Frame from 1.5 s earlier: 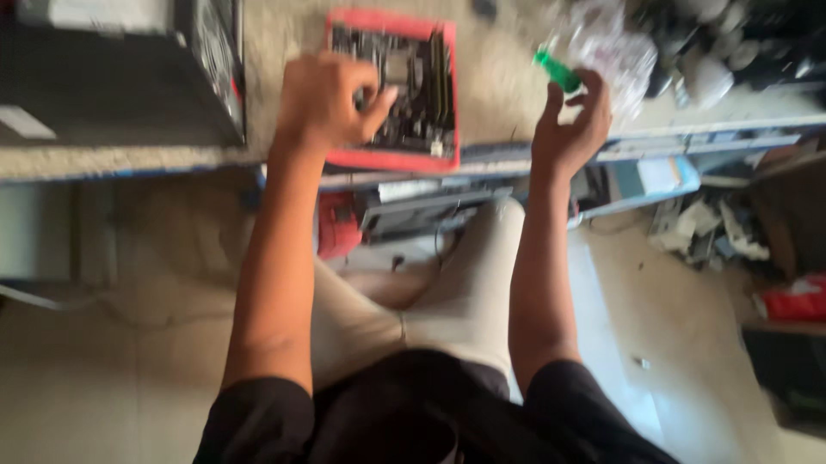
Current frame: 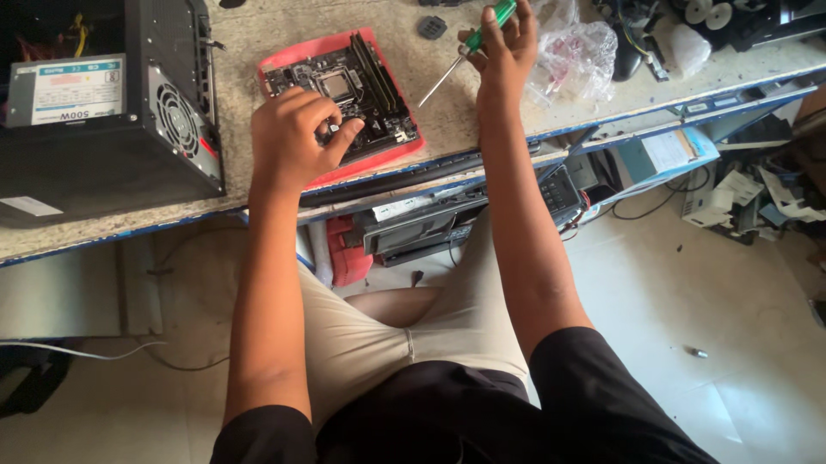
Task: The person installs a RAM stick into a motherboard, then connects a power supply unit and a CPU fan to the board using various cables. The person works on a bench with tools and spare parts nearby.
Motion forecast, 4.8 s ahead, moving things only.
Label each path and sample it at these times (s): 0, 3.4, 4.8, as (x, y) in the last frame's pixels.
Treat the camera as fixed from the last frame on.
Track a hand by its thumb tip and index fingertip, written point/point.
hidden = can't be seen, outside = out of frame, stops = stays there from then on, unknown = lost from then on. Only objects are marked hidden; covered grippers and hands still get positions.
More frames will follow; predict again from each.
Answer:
green-handled screwdriver: (467, 49) (458, 104) (458, 104)
left hand: (363, 123)/(332, 129) (300, 81)/(291, 103) (346, 137)/(333, 101)
right hand: (489, 15)/outside outside/(478, 13) unknown

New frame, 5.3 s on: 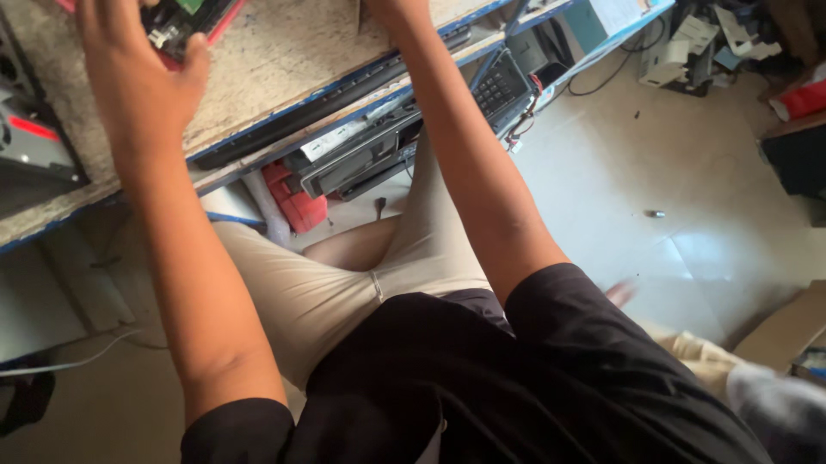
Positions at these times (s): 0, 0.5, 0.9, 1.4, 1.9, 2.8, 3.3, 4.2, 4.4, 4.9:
motherboard on red tray: (187, 18) outside outside outside outside outside outside stops
grey power supply with coloured wires: hidden hidden hidden hidden hidden (341, 32) outside (203, 39) (191, 46) outside
left hand: (186, 58)/(141, 4) (167, 64)/(139, 22) (197, 91)/(156, 80) (211, 52)/outside (215, 42)/outside (140, 10)/outside (75, 43)/outside (189, 34)/outside (80, 42)/outside (100, 68)/outside

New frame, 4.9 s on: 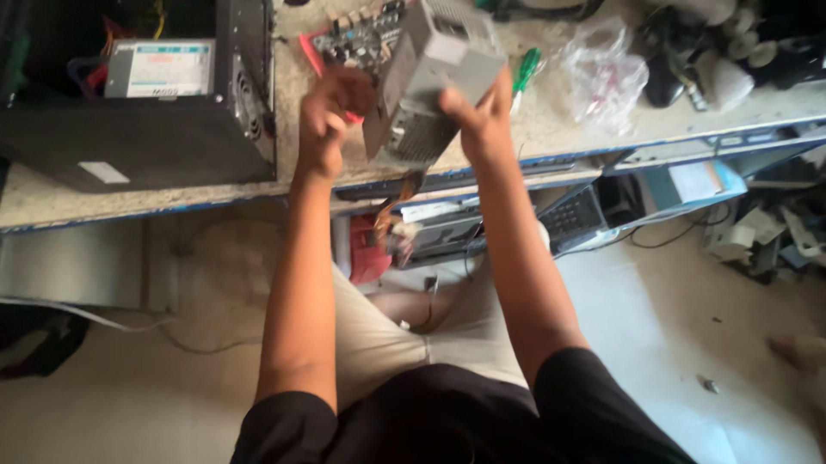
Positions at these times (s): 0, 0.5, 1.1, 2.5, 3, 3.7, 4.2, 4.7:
grey power supply with coloured wires: (432, 80) (465, 115) (447, 126) (459, 123) (474, 129) (447, 133) stops
left hand: (344, 120)/(367, 81) (385, 108)/(387, 111) (343, 79)/(350, 80) (335, 285)/(362, 267) (433, 106)/(418, 86) (376, 91)/(357, 92) (382, 98)/(372, 69) (391, 114)/(377, 69)
right hand: (444, 99)/(470, 46) (484, 149)/(514, 64) (465, 162)/(487, 85) (474, 157)/(494, 72) (518, 119)/(523, 65) outside/(475, 10) outside/(422, 23) (421, 49)/(442, 52)

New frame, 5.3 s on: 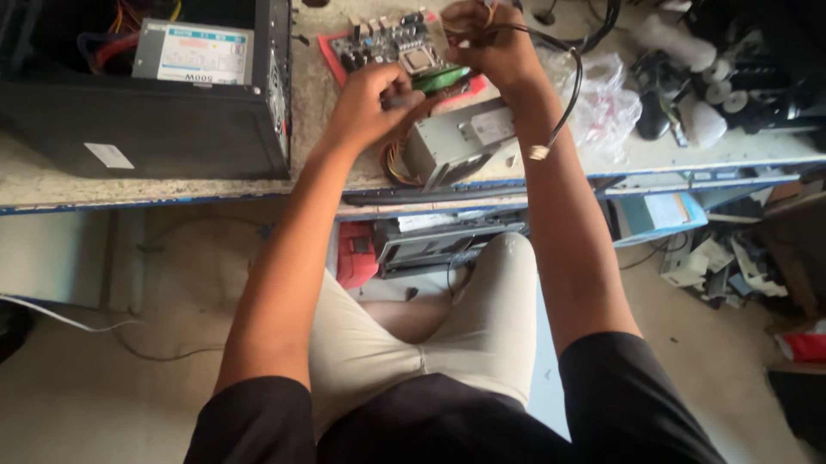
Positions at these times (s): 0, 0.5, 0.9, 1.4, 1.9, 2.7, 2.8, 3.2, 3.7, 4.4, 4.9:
motherboard on red tray: (398, 54) (398, 54) (383, 53) (388, 64) (391, 60) (393, 67) (392, 66) (393, 66) (386, 68) (391, 72) (404, 89)
left hand: (425, 97)/(409, 88) (398, 81)/(402, 75) (395, 109)/(402, 85) (409, 110)/(396, 86) (409, 114)/(394, 88) (413, 116)/(393, 87) (412, 116)/(394, 87) (408, 109)/(397, 88) (404, 104)/(403, 86) (406, 111)/(401, 91) (413, 114)/(395, 79)
right hand: (446, 56)/(453, 15) (448, 43)/(451, 43) (435, 63)/(440, 66) (422, 85)/(431, 83) (418, 88)/(455, 79) (414, 85)/(454, 79) (416, 86)/(455, 81) (423, 87)/(447, 80) (421, 95)/(441, 83) (418, 102)/(441, 81) unknown

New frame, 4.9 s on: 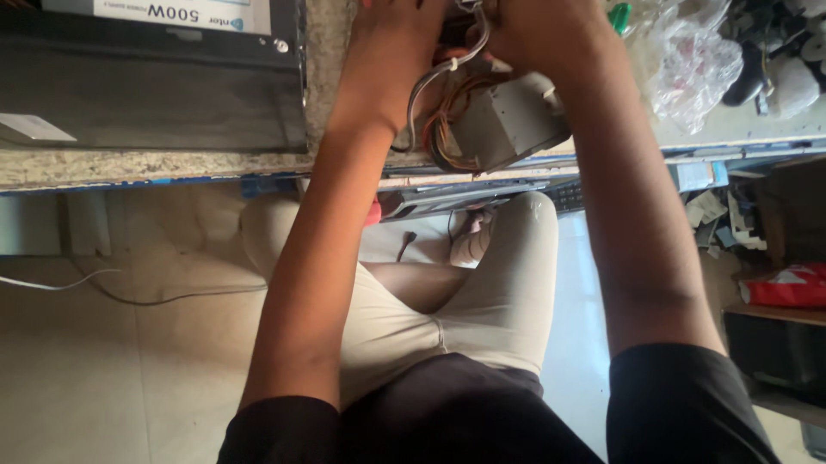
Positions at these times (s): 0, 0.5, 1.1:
motherboard on red tray: (462, 15) (462, 3) outside
left hand: (464, 52)/outside (456, 48)/outside (456, 11)/outside

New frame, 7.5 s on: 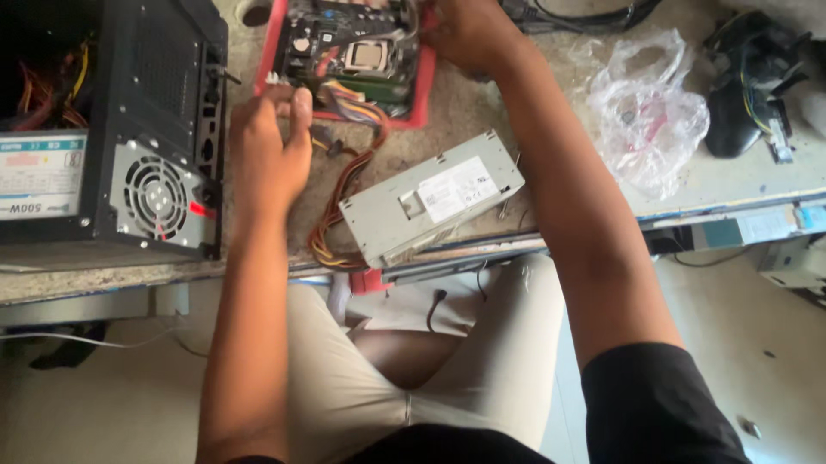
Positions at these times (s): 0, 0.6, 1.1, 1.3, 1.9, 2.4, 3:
motherboard on red tray: (351, 54) (361, 80) (360, 84) (362, 79) (366, 86) (367, 91) (367, 96)
cable with green connector: hidden (494, 14) (494, 14) (494, 14) (466, 44) (444, 68) (459, 96)
black power cord: (581, 21) (581, 21) (500, 51) (504, 53) (507, 107) stops
left hand: (306, 95)/(289, 99) (307, 49)/(252, 12) (294, 77)/(272, 37) (296, 76)/(267, 28) (295, 86)/(288, 30) (294, 91)/(289, 35) (297, 90)/(289, 62)
right hand: (421, 33)/(422, 8) (446, 119)/(438, 114) (509, 68)/(505, 36) (513, 70)/(506, 37) unknown

